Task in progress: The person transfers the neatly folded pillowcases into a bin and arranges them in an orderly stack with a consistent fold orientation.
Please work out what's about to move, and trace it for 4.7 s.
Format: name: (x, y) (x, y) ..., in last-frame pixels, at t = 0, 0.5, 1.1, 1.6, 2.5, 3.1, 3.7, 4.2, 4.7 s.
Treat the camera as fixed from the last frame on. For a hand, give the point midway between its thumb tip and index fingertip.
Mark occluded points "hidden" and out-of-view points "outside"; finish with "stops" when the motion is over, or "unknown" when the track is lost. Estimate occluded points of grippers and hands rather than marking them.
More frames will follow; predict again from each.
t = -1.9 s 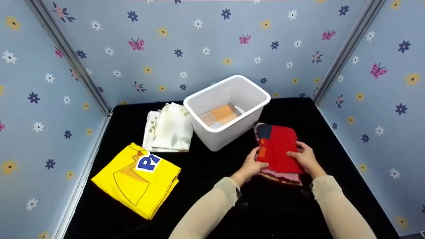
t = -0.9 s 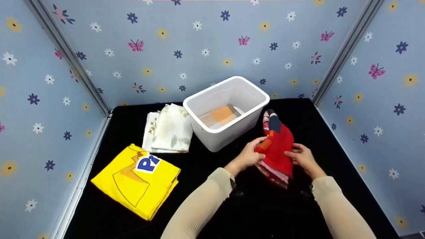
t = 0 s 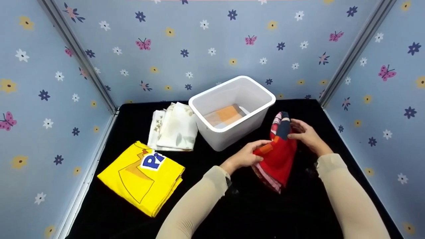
red patchwork folded pillowcase: (279, 153) (277, 154) (276, 155) (276, 154) (279, 152) (276, 154) (278, 152) (279, 147) (277, 142)
left hand: (262, 148) (259, 150) (254, 150) (251, 158) (253, 157) (252, 156) (252, 155) (250, 147) (247, 142)
right hand: (284, 125) (278, 122) (282, 126) (285, 126) (288, 124) (290, 136) (291, 133) (294, 126) (294, 121)

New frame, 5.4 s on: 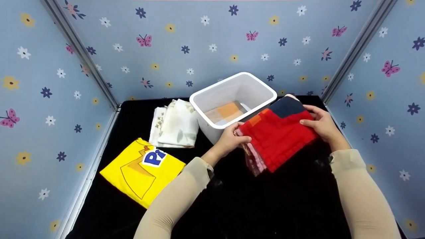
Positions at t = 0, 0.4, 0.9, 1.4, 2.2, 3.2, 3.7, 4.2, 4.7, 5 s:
red patchwork folded pillowcase: (278, 133) (275, 129) (269, 124) (262, 119) (248, 114) (241, 111) (242, 112) (241, 113) (241, 110) (239, 105)
left hand: (246, 130) (243, 126) (237, 120) (225, 112) (210, 105) (204, 102) (207, 106) (206, 106) (204, 103) (203, 99)
right hand: (296, 111) (294, 106) (290, 100) (284, 98) (271, 93) (264, 91) (264, 93) (262, 100) (264, 97) (265, 91)

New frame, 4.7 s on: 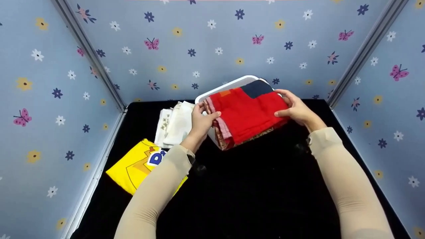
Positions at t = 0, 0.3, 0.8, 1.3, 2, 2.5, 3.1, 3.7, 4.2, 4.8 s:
red patchwork folded pillowcase: (246, 113) (244, 107) (241, 101) (239, 95) (239, 97) (238, 100) (237, 100) (237, 103) (233, 114) (233, 114)
left hand: (210, 105) (208, 101) (205, 95) (203, 89) (204, 92) (202, 95) (203, 95) (204, 95) (202, 92) (202, 96)
right hand: (270, 100) (270, 94) (267, 86) (265, 79) (262, 83) (260, 86) (258, 84) (257, 87) stops

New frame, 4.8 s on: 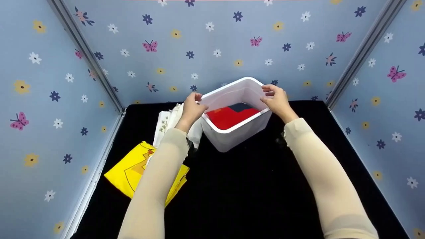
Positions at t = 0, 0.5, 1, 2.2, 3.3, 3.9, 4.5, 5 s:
left hand: (200, 98) (198, 103) (197, 105) (185, 113) (171, 122) (164, 129) (153, 137) (147, 144)
right hand: (256, 90) (252, 94) (249, 100) (238, 110) (221, 122) (215, 129) (208, 141) (205, 146)

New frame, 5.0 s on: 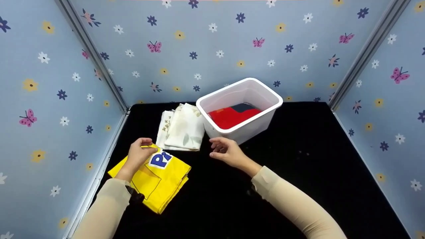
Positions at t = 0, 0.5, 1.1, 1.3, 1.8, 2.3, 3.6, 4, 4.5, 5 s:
yellow cartoon-print folded pillowcase: (152, 177) (152, 177) (152, 177) (152, 177) (152, 177) (152, 177) (146, 172) stops
left hand: (150, 142) (142, 146) (129, 150) (125, 151) (121, 153) (120, 157) (132, 155) stops
right hand: (206, 145) (202, 150) (195, 156) (193, 158) (188, 163) (186, 164) (183, 166) (182, 165) (178, 167) (176, 169)

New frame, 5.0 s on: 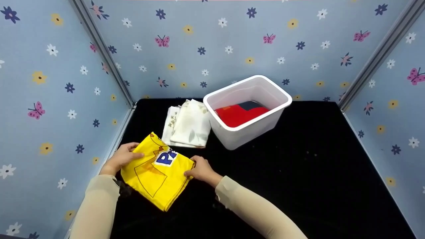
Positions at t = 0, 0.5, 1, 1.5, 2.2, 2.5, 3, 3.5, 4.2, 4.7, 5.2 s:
yellow cartoon-print folded pillowcase: (157, 172) (156, 172) (155, 172) (154, 172) (155, 164) (158, 159) (163, 152) (167, 145) (178, 139) (189, 133) (202, 128)
left hand: (140, 147) (140, 148) (140, 148) (139, 149) (135, 139) (138, 134) (142, 126) (145, 120) (154, 115) (161, 112) (171, 110)
right hand: (182, 165) (179, 168) (174, 167) (175, 168) (178, 161) (182, 156) (189, 148) (194, 141) (206, 130) (216, 122) (229, 117)

